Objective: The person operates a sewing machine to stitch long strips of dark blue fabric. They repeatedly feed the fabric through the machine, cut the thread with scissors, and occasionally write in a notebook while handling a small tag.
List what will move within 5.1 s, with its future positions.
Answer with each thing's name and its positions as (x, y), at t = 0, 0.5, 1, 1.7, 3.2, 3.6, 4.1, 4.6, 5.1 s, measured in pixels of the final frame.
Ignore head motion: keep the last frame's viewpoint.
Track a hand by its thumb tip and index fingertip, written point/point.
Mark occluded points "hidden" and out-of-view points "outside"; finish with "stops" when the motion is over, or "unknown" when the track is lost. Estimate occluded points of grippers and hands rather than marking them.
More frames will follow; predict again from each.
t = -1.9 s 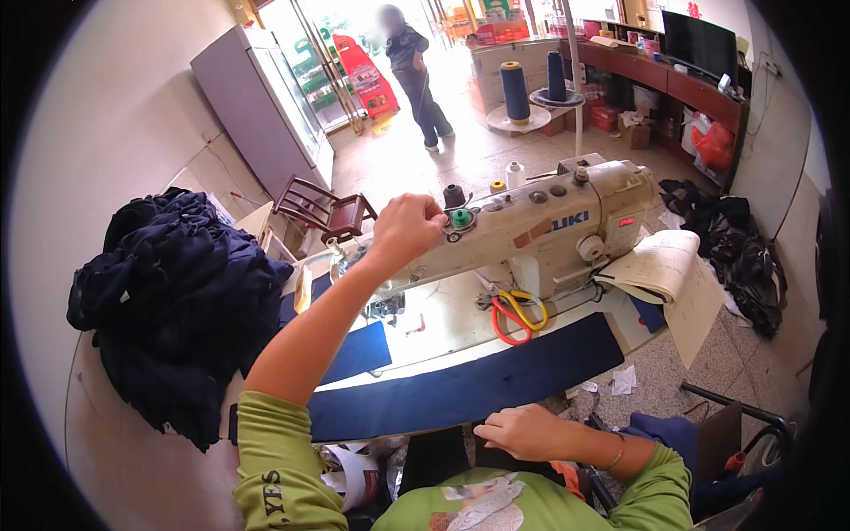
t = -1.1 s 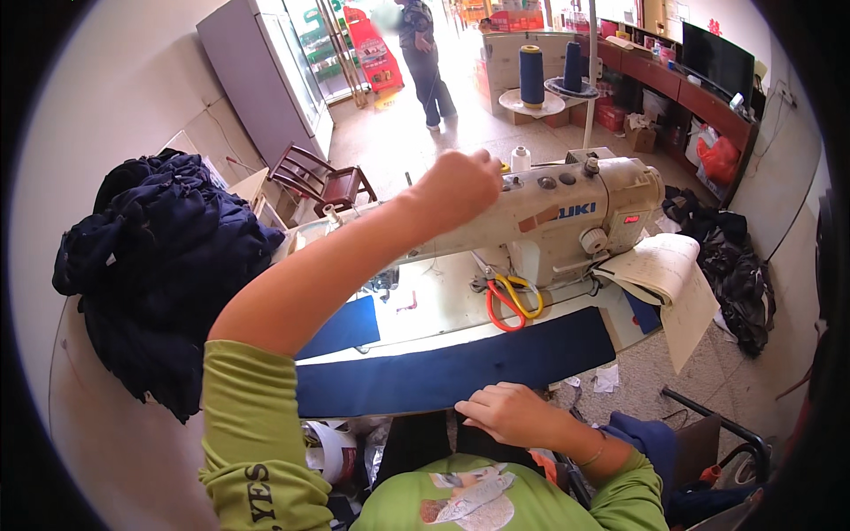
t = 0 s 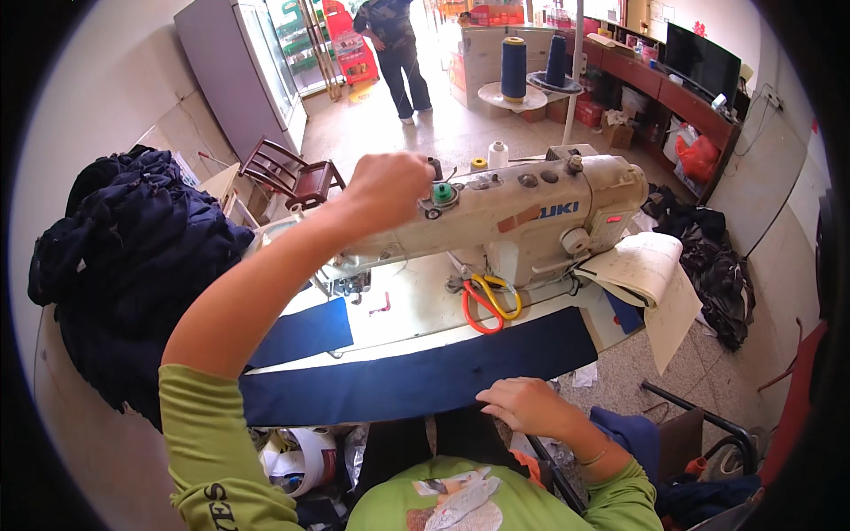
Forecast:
red and yellow scissors: (483, 296) (483, 296) (483, 296) (483, 296) (470, 292) (491, 309) (515, 237) (501, 290) (484, 287)
left hand: (409, 192)/(416, 191) (405, 187)/(412, 183) (418, 180)/(424, 174) (430, 200)/(433, 196) (391, 246)/(386, 248) (381, 236)/(376, 236) (390, 200)/(383, 201) (299, 314)/(294, 319) (154, 456)/(149, 457)
right hand: (484, 412)/(481, 399) (478, 408)/(474, 393) (479, 408)/(475, 394) (504, 396)/(499, 382) (467, 295)/(466, 279) (491, 318)/(487, 288) (521, 258)/(524, 216) (512, 304)/(510, 269) (485, 286)/(492, 267)

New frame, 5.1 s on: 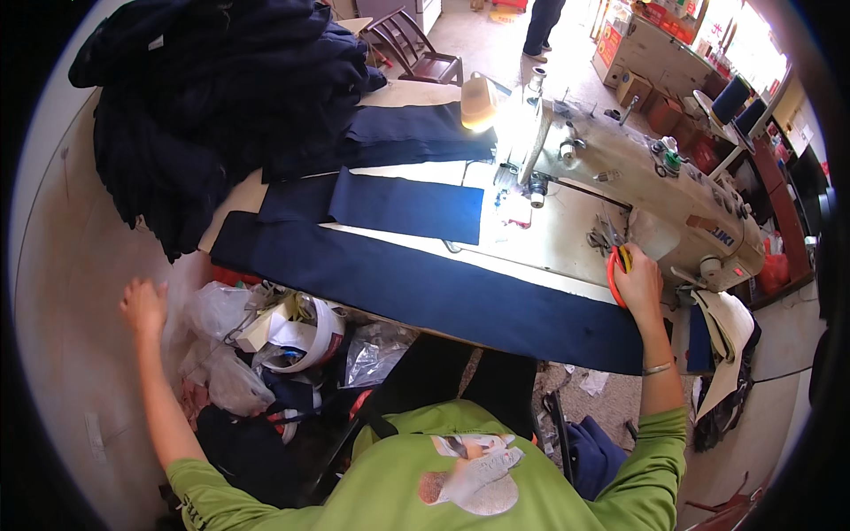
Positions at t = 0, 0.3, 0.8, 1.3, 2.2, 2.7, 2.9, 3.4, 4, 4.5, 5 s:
dark blue fabric strip: (379, 206) (379, 206) (386, 196) (399, 200) (408, 191) (407, 188) (405, 187) (405, 182) (398, 178) stops
left hand: (156, 279)/(148, 278) (403, 235)/(419, 216) (474, 269)/(485, 234) (479, 268)/(491, 236) (481, 274)/(489, 249) (480, 274)/(486, 247) (481, 275)/(488, 248) (481, 266)/(486, 241) (483, 256)/(487, 223) (481, 249)/(485, 215) (482, 248)/(487, 215)
right hand: (614, 259)/(625, 247) (608, 255)/(619, 244) (516, 256)/(514, 233) (521, 259)/(507, 236) (520, 259)/(505, 236) (520, 261)/(505, 238) (522, 266)/(505, 242) (518, 264)/(501, 241) stops

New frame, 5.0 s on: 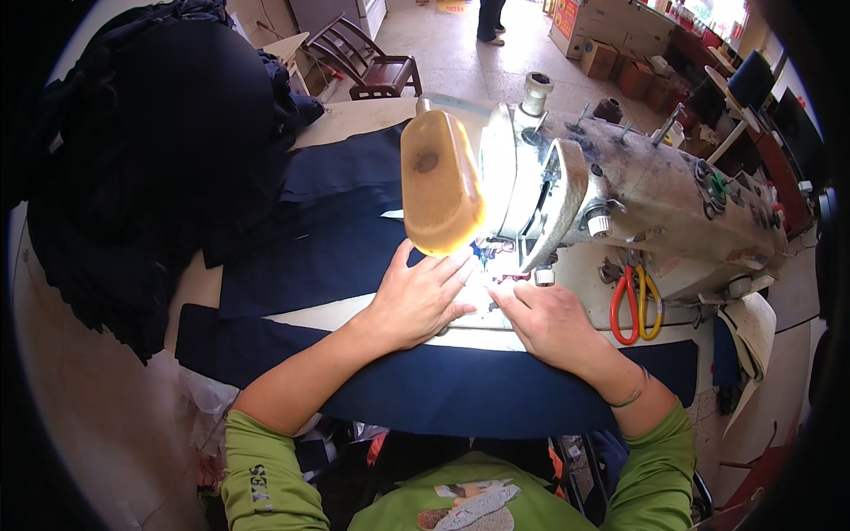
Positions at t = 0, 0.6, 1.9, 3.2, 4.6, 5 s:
red and yellow scissors: (635, 295) (635, 295) (630, 292) (512, 365) (575, 382) (645, 298)
dark blue fabric strip: (339, 260) (334, 263) (330, 274) (334, 280) (315, 267) (311, 271)
left hand: (470, 307)/(469, 263) (446, 277)/(458, 249) (468, 250)/(464, 237) (459, 242)/(452, 241) (395, 198)/(396, 194) (387, 199)/(384, 176)
right hand: (515, 314)/(495, 293) (509, 310)/(493, 291) (639, 313)/(639, 291) (513, 349)/(490, 363) (558, 361)/(556, 366) (646, 301)/(656, 281)

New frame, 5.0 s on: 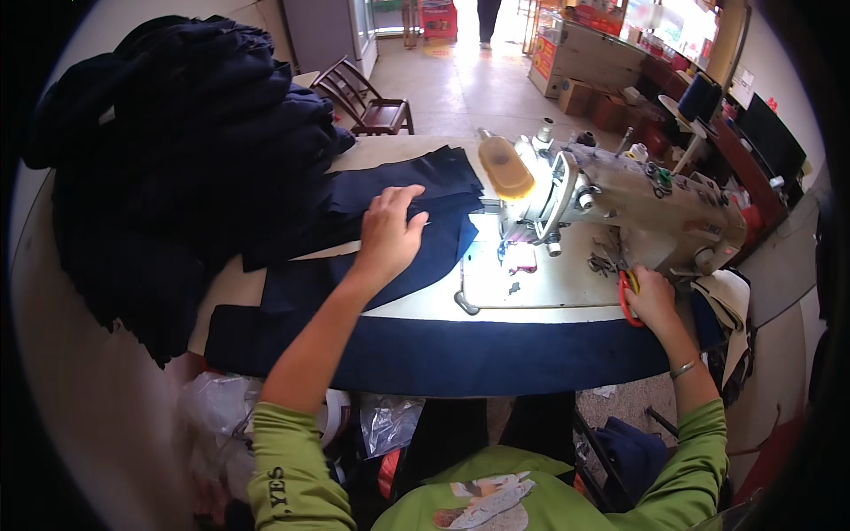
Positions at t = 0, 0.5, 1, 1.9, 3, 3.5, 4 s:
red and yellow scissors: (627, 285) (629, 290) (629, 290) (629, 290) (629, 290) (621, 286) (599, 260)
dark blue fabric strip: (348, 276) (372, 275) (353, 249) (355, 206) stops
dark blue fabric strip: (445, 358) (445, 358) (445, 358) (366, 349) (507, 359) (516, 361) (520, 362)
left hand: (420, 212)/(418, 194) (326, 310)/(308, 279) (284, 302)/(283, 284) (227, 317)/(225, 296) (518, 379)/(536, 356) (483, 356)/(439, 355) (472, 339)/(453, 346)
right hand: (628, 289)/(634, 273) (469, 257)/(458, 245) (445, 198)/(439, 209) (462, 240)/(435, 211) (561, 343)/(559, 319) (630, 303)/(636, 282) (606, 273)/(607, 249)

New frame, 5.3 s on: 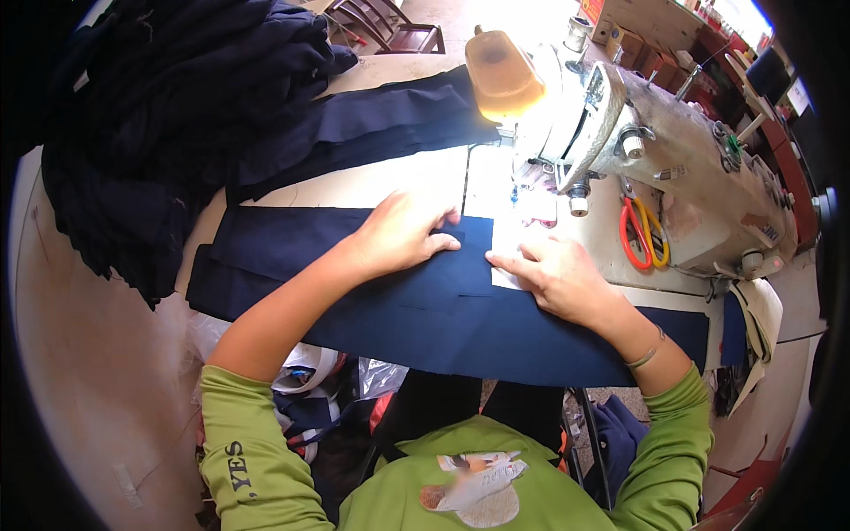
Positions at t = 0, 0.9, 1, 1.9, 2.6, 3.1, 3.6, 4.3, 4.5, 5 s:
dark blue fabric strip: (365, 252) (357, 248) (356, 248) (370, 231) (369, 231) (369, 220) (369, 210) (367, 202) stops
left hand: (449, 247)/(445, 227) (479, 226)/(470, 219) (476, 225)/(468, 217) (482, 247)/(513, 222) (480, 267)/(507, 252) (493, 261)/(504, 253) (488, 250)/(504, 234) (483, 237)/(499, 212) stops
right hand: (523, 275)/(491, 255) (524, 271)/(505, 252) (523, 271)/(501, 251) (538, 255)/(521, 234) (534, 255)/(520, 238) (534, 260)/(519, 246) (535, 258)/(519, 242) (535, 256)/(519, 236) stops

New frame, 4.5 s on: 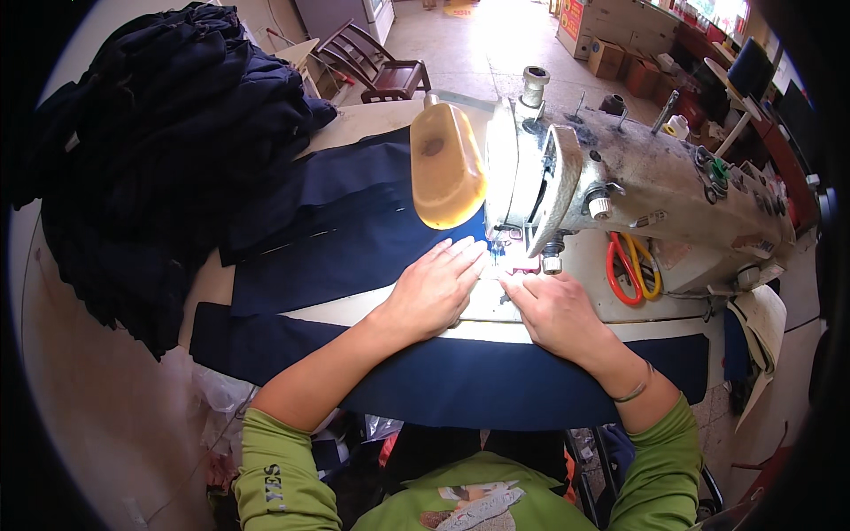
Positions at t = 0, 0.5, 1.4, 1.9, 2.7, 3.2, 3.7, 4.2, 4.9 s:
dark blue fabric strip: (352, 260) (351, 261) (336, 270) (322, 259) (350, 183) stops
dark blue fabric strip: (454, 384) (454, 384) (454, 384) (454, 384) (454, 384) (421, 379) (415, 376) (488, 381) (393, 335)
left hand: (465, 290)/(480, 260) (465, 289)/(480, 262) (379, 308)/(386, 269) (255, 279)/(265, 261) (194, 326)/(192, 313) (196, 322)/(191, 323) (435, 425)/(450, 400) (430, 367)/(396, 362) (188, 258)/(180, 254)
right hand: (517, 301)/(503, 283) (518, 302)/(503, 282) (517, 304)/(505, 287) (413, 226)/(410, 221) (506, 351)/(494, 318) (565, 367)/(560, 356) (445, 452)/(473, 369) (677, 372)/(694, 339) (498, 321)/(480, 280)

